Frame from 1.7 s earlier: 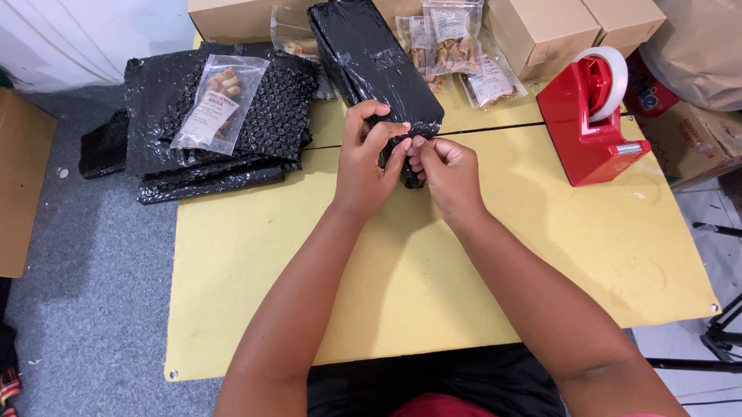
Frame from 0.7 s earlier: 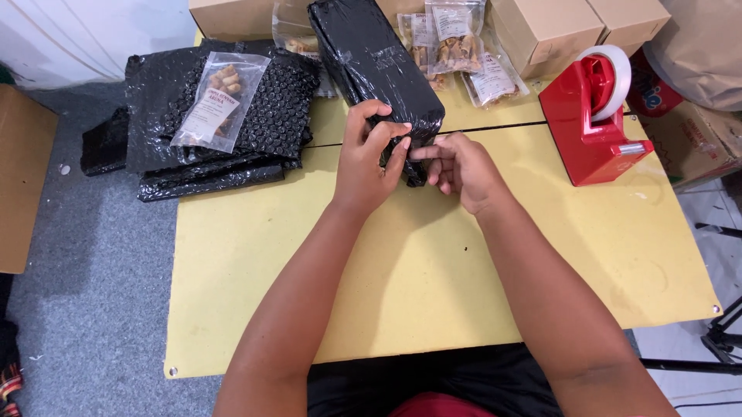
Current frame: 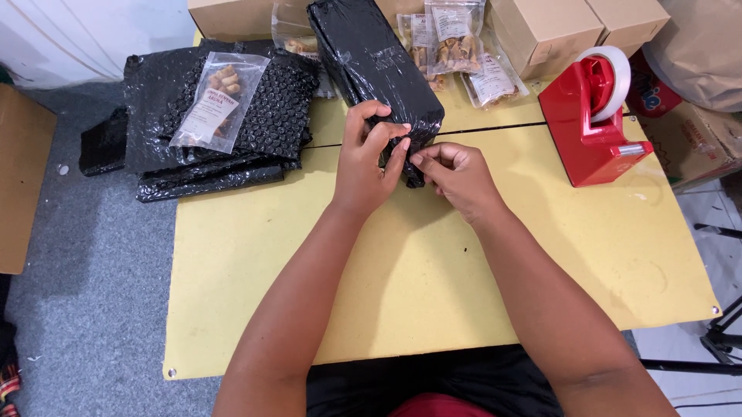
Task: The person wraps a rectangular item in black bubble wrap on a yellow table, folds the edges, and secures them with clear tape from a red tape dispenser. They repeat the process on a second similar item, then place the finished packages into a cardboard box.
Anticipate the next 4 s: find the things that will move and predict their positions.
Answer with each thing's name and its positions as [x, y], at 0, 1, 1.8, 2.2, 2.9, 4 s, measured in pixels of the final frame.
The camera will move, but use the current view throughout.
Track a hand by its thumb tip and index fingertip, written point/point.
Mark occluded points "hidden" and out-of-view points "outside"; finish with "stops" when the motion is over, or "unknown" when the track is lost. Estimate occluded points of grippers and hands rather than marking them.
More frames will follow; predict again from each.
left hand: [405, 137]/[405, 132] [405, 134]/[405, 131] [403, 134]/[406, 130] [404, 136]/[406, 130] [402, 136]/[405, 132] [400, 110]/[403, 102]
right hand: [416, 159]/[416, 158] [422, 163]/[420, 161] [426, 152]/[425, 157] [419, 157]/[420, 163] [483, 143]/[479, 159] [436, 164]/[442, 130]

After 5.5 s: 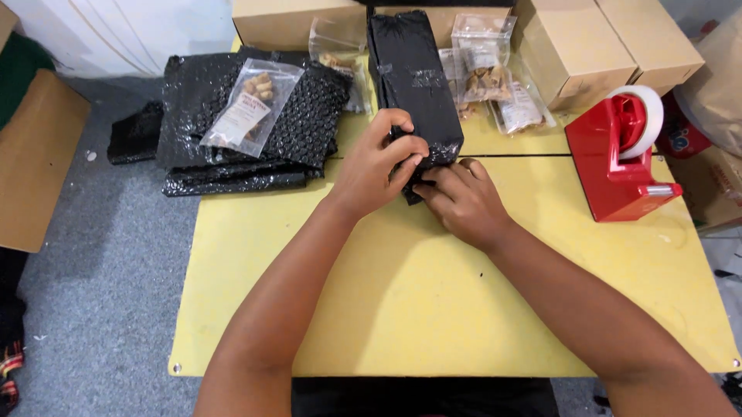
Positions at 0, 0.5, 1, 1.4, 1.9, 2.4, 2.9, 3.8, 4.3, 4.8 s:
left hand: [419, 148]/[428, 150] [415, 172]/[424, 168] [416, 178]/[424, 164] [429, 182]/[432, 159] [419, 176]/[432, 163] [419, 175]/[430, 161] [430, 180]/[432, 159] [432, 165]/[440, 155] [432, 164]/[443, 157] [427, 162]/[437, 153]
right hand: [420, 187]/[420, 188] [420, 190]/[421, 189] [427, 180]/[434, 179] [431, 173]/[442, 169] [430, 177]/[442, 162] [427, 171]/[441, 165] [427, 168]/[443, 169] [441, 158]/[457, 123] stops

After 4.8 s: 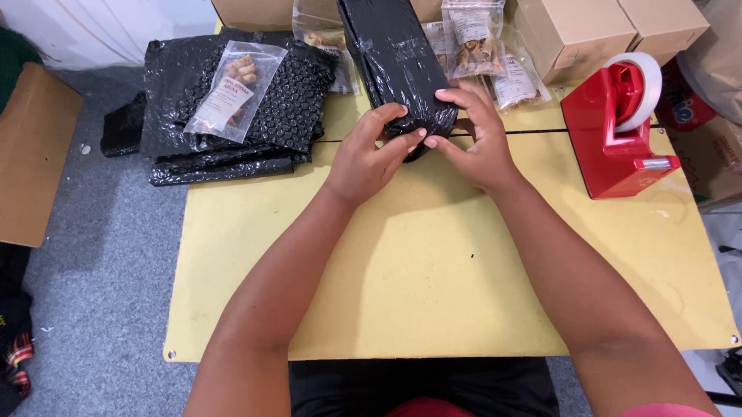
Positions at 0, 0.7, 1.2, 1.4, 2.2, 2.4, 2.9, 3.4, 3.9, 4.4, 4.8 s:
left hand: [411, 141]/[420, 132] [418, 144]/[421, 134] [426, 125]/[423, 111] [424, 126]/[417, 118] [426, 138]/[427, 115] [428, 134]/[426, 115] [421, 123]/[426, 112] [423, 124]/[429, 110] [417, 126]/[425, 112] [417, 128]/[422, 115] [415, 129]/[421, 119]
right hand: [427, 137]/[438, 96] [418, 158]/[432, 143] [428, 152]/[439, 154] [424, 146]/[442, 147] [430, 134]/[449, 86] [428, 134]/[448, 85] [434, 145]/[451, 78] [427, 133]/[458, 108] [420, 143]/[426, 137] [422, 144]/[437, 138] [424, 143]/[443, 133]

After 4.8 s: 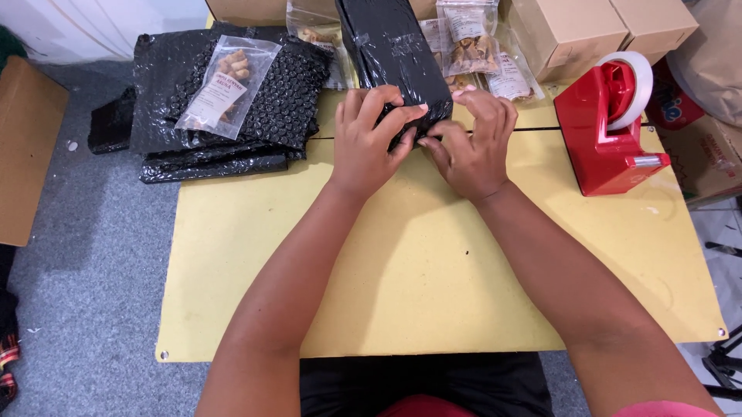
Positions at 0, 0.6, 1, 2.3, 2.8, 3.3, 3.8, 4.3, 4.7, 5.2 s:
strip of clear tape: hidden hidden hidden [648, 140] [648, 183] [638, 205] [448, 168] [424, 145] [422, 140] [423, 130]
right hand: [420, 140]/[439, 129] [423, 127]/[431, 100] [540, 101]/[534, 84] [673, 141]/[668, 140] [665, 186]/[658, 188] [656, 200]/[645, 204] [450, 170]/[449, 167] [429, 150]/[421, 152] [427, 146]/[421, 149] [422, 123]/[418, 145]

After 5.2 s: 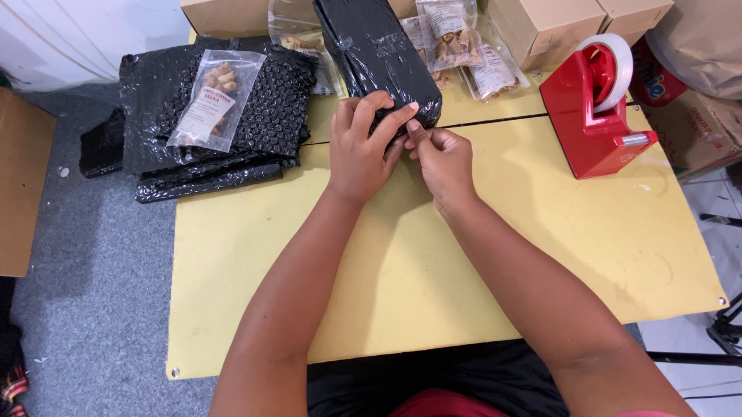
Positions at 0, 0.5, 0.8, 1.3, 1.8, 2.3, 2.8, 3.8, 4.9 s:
black bubble-wrapped package: [377, 60] [376, 62] [375, 62] [377, 65] [380, 63] [378, 63] [377, 64] [405, 68] [407, 68]
left hand: [406, 130]/[414, 106] [407, 131]/[411, 110] [406, 129]/[410, 107] [405, 130]/[412, 109] [403, 131]/[413, 110] [409, 124]/[410, 108] [401, 129]/[404, 95] [430, 142]/[415, 94] [428, 156]/[397, 91]
right hand: [411, 121]/[409, 143] [412, 126]/[411, 148] [411, 140]/[411, 150] [413, 140]/[406, 146] [411, 137]/[407, 144] [411, 137]/[426, 153] [437, 143]/[441, 135] [438, 157]/[430, 162] [639, 118]/[625, 130]

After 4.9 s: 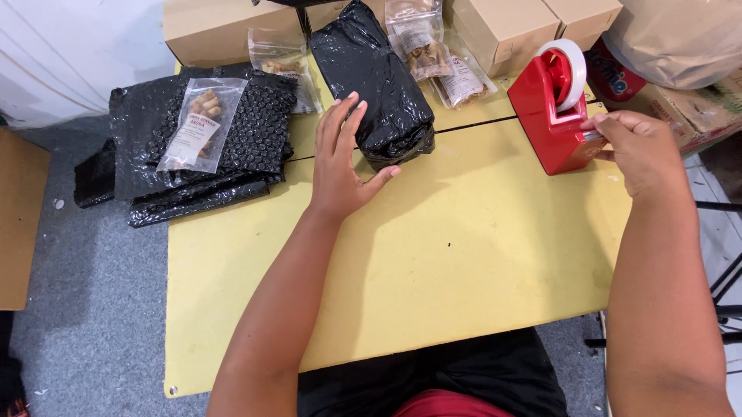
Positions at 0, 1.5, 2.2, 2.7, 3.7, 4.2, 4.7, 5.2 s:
black bubble-wrapped package: [372, 85] [374, 85] [374, 89] [375, 86] [365, 90] [367, 96] [382, 87] [349, 123]
strip of clear tape: [583, 123] [532, 180] [415, 162] [411, 156] hidden hidden hidden hidden
left hand: [401, 163]/[366, 105] [395, 158]/[375, 111] [413, 154]/[390, 106] [411, 139]/[399, 110] [390, 138]/[382, 114] [362, 147]/[356, 118] [388, 160]/[352, 118] [241, 120]/[247, 109]
right hand: [597, 114]/[585, 126] [535, 176]/[531, 179] [419, 162]/[414, 163] [414, 159]/[411, 162] [405, 173]/[424, 170] [440, 132]/[428, 128] [424, 146]/[439, 100] [402, 208]/[400, 138]

